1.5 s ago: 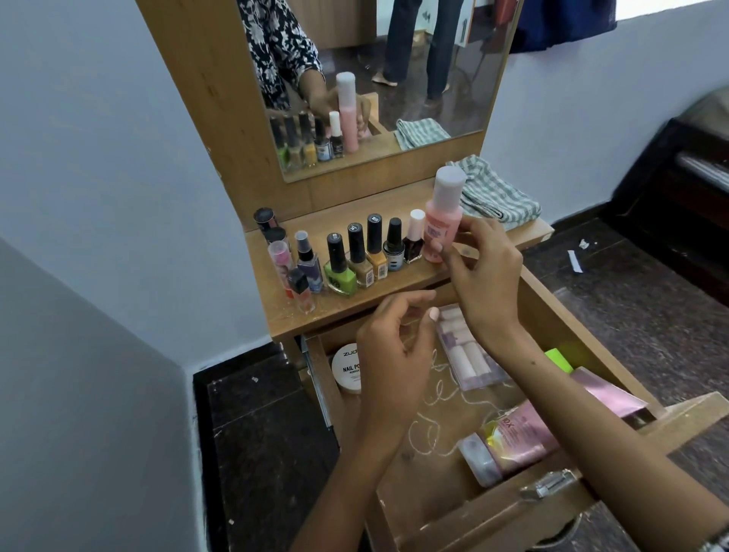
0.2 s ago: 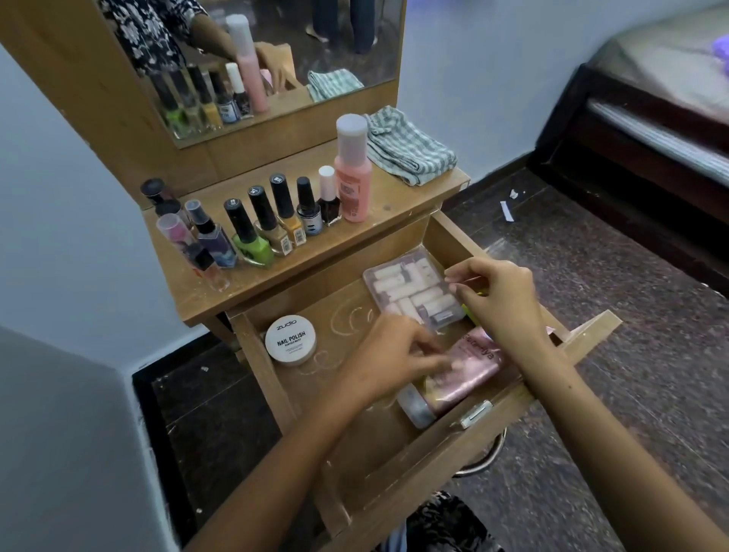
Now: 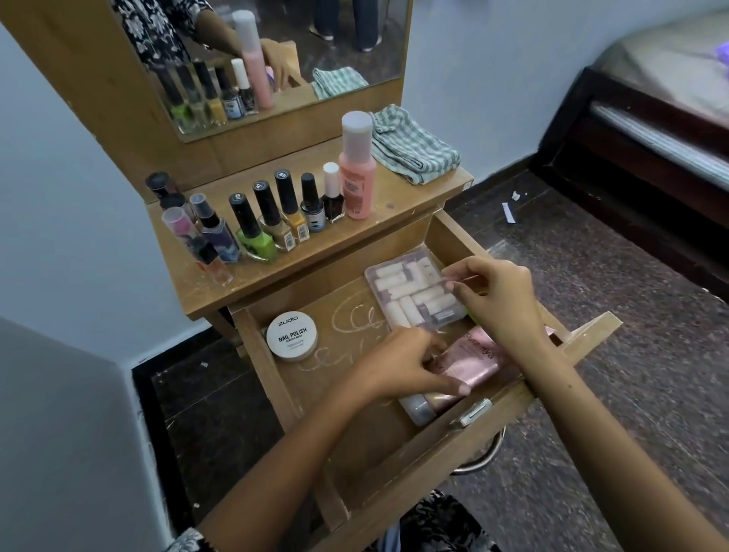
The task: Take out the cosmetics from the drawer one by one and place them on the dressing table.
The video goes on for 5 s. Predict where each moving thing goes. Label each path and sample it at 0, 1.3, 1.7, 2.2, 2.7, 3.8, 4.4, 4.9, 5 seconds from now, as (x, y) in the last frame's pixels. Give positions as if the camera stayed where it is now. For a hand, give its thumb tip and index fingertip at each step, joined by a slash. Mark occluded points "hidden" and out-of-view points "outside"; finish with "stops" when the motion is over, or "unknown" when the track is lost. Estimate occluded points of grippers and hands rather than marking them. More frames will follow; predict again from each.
pink Vaseline tube: (467, 364) (221, 84) outside (203, 92) (203, 127) stops
round white jar: (292, 336) (292, 336) (292, 336) (292, 336) (292, 336) hidden (333, 311) (409, 193) (398, 184)
left hand: (469, 391)/(438, 361) (287, 190)/(245, 105) (178, 20)/outside (234, 124)/(194, 82) (221, 143)/(180, 105) (297, 333)/(307, 327) (360, 332)/(347, 292) (400, 275)/(387, 222) (402, 275)/(383, 215)
right hand: (448, 283)/(444, 274) (298, 39)/(267, 4) (305, 260)/(301, 268) (321, 292)/(321, 301) (322, 293)/(324, 302) (363, 311)/(363, 318) (356, 309)/(359, 308) (431, 197)/(442, 199) (419, 186)/(429, 190)

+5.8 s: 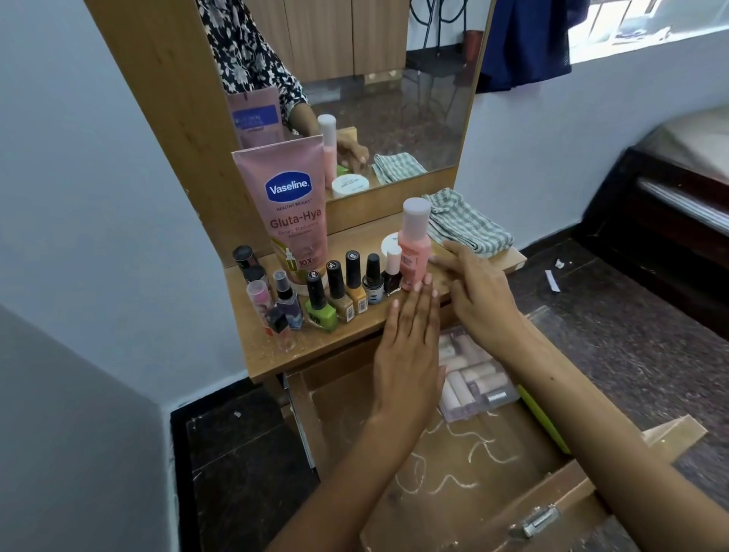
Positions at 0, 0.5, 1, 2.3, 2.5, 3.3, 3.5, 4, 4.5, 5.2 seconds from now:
pink bottle with white cap: (413, 245) (413, 245) (413, 245) (413, 245) (413, 245) (413, 245) (413, 245) (413, 245) (413, 245) (400, 235)
lime green bottle: (544, 421) (544, 421) hidden (522, 432) (505, 411) (393, 285) (385, 279) (374, 271) (366, 271) (366, 271)
clear plastic box: (473, 374) (473, 374) (473, 374) (458, 386) (444, 397) (434, 406) stops
left hand: (453, 342)/(428, 279) (449, 347)/(427, 282) (457, 344)/(422, 280) (470, 417)/(465, 382) (463, 412)/(457, 377) (391, 352)/(374, 312) (393, 363)/(373, 314) (395, 362)/(371, 310) (398, 363)/(373, 307) (399, 362)/(375, 305)
right hand: (458, 281)/(444, 243) (444, 291)/(445, 234) (462, 308)/(449, 282) (501, 407)/(527, 386) (479, 414)/(517, 388) (382, 301)/(402, 266) (384, 299)/(399, 265) (384, 294)/(391, 266) (401, 286)/(420, 267) (404, 275)/(404, 248)

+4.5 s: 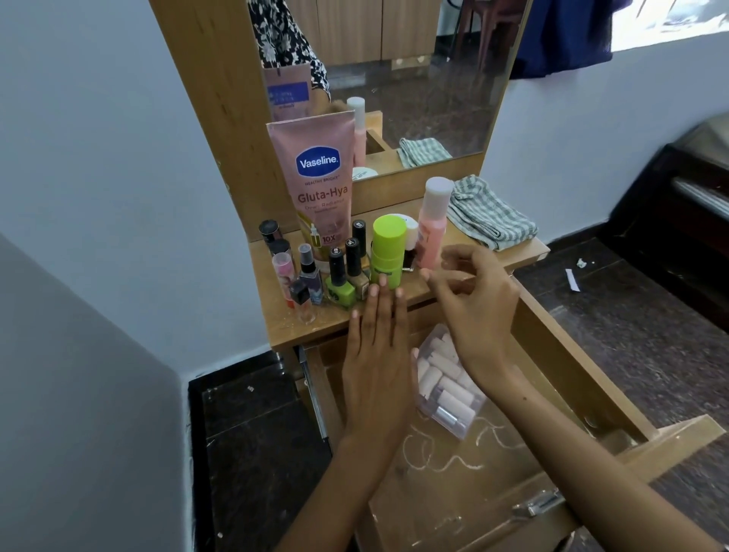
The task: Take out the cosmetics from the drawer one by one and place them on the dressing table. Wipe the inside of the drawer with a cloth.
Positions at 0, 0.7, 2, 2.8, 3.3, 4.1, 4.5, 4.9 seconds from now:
clear plastic box: (449, 382) (449, 382) (459, 373) (527, 342) (508, 220) (466, 224) stops
green checkered cloth: (490, 213) (490, 213) (490, 213) (490, 213) (490, 213) (490, 213) (492, 184) (519, 200)
left hand: (413, 345)/(393, 288) (414, 344)/(394, 286) (481, 427)/(432, 354) (483, 367)/(490, 318) (532, 308)/(513, 238) (489, 297)/(467, 239) (496, 294)/(479, 234) (499, 289)/(476, 235)
right hand: (422, 268)/(442, 251) (424, 259)/(427, 232) (506, 369)/(500, 362) (599, 363)/(587, 338) (541, 239)/(538, 224) (490, 261)/(480, 238) (498, 234)/(504, 200) (510, 254)/(511, 235)

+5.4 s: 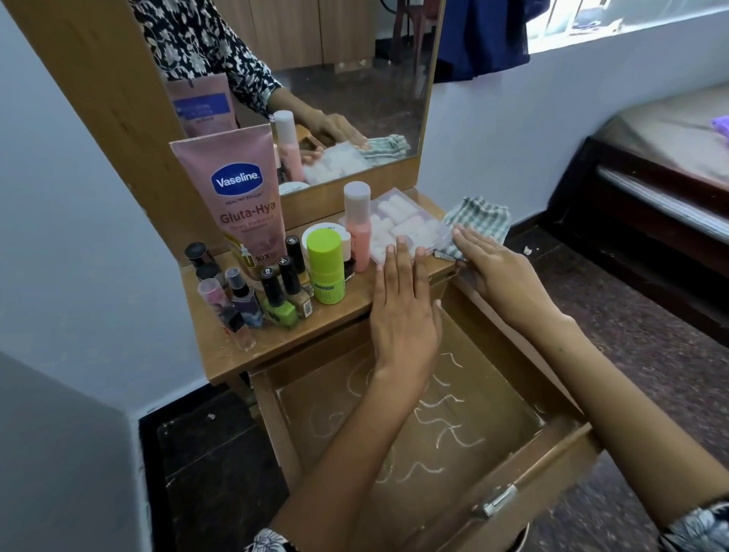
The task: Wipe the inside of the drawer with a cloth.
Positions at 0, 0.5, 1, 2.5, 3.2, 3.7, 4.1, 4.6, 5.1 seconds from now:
green checkered cloth: (475, 225) (493, 258) (422, 385) (346, 397) (360, 390) (311, 403) (323, 406) (332, 397) (364, 385)
left hand: (436, 290)/(414, 238) (438, 295)/(417, 242) (317, 459)/(296, 392) (314, 478)/(286, 405) (309, 485)/(282, 405) (307, 489)/(283, 404) (307, 489)/(283, 404) (311, 477)/(282, 403) (313, 482)/(286, 406)
right hand: (459, 262)/(454, 227) (495, 280)/(482, 264) (445, 382)/(427, 352) (327, 434)/(338, 380) (365, 422)/(355, 381) (323, 453)/(305, 404) (334, 442)/(315, 393) (333, 431)/(321, 382) (375, 404)/(361, 360)

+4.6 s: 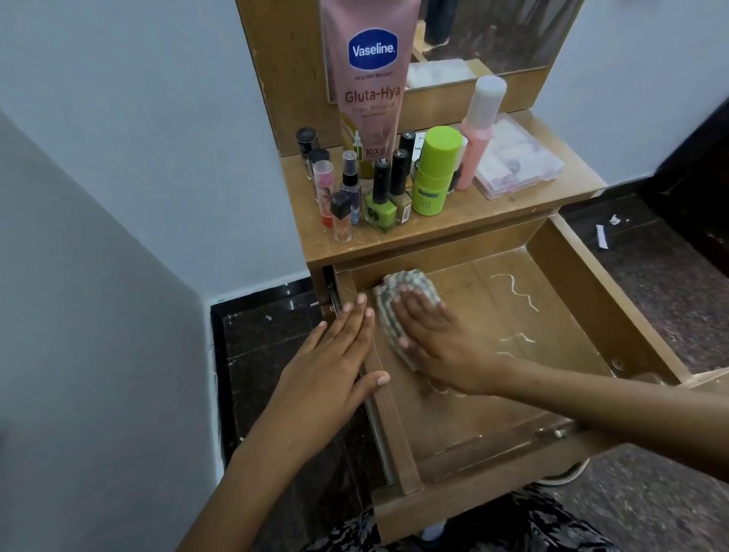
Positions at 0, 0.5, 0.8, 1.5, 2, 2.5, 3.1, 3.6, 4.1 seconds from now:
green checkered cloth: (408, 307) (439, 304) (510, 276) (512, 273) (401, 311) (497, 280) (391, 309) (392, 329) (424, 316)
right hand: (402, 339)/(397, 293) (444, 324)/(437, 282) (495, 301)/(501, 261) (498, 299)/(511, 259) (397, 349)/(391, 299) (489, 308)/(494, 262) (380, 351)/(376, 302) (398, 358)/(375, 311) (430, 345)/(409, 300)

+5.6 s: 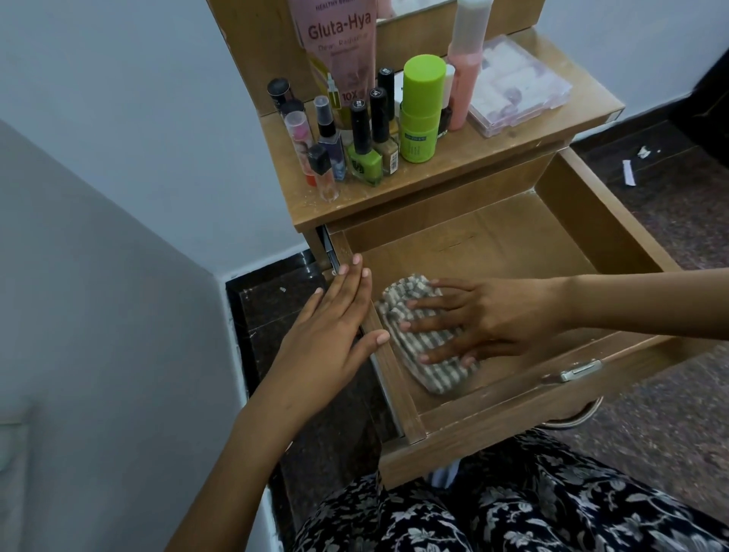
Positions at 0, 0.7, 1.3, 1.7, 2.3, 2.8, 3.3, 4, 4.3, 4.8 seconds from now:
green checkered cloth: (425, 333) (427, 348) (399, 280) (419, 327) (487, 291) (431, 340) (501, 309) (509, 294) (535, 278) (517, 282)
right hand: (461, 359)/(419, 355) (440, 371)/(399, 362) (407, 304)/(378, 288) (433, 358)/(393, 325) (507, 314)/(465, 281) (445, 363)/(402, 344) (524, 344)/(473, 314) (419, 325)/(474, 268) (451, 307)/(509, 252) (427, 320)/(486, 257)

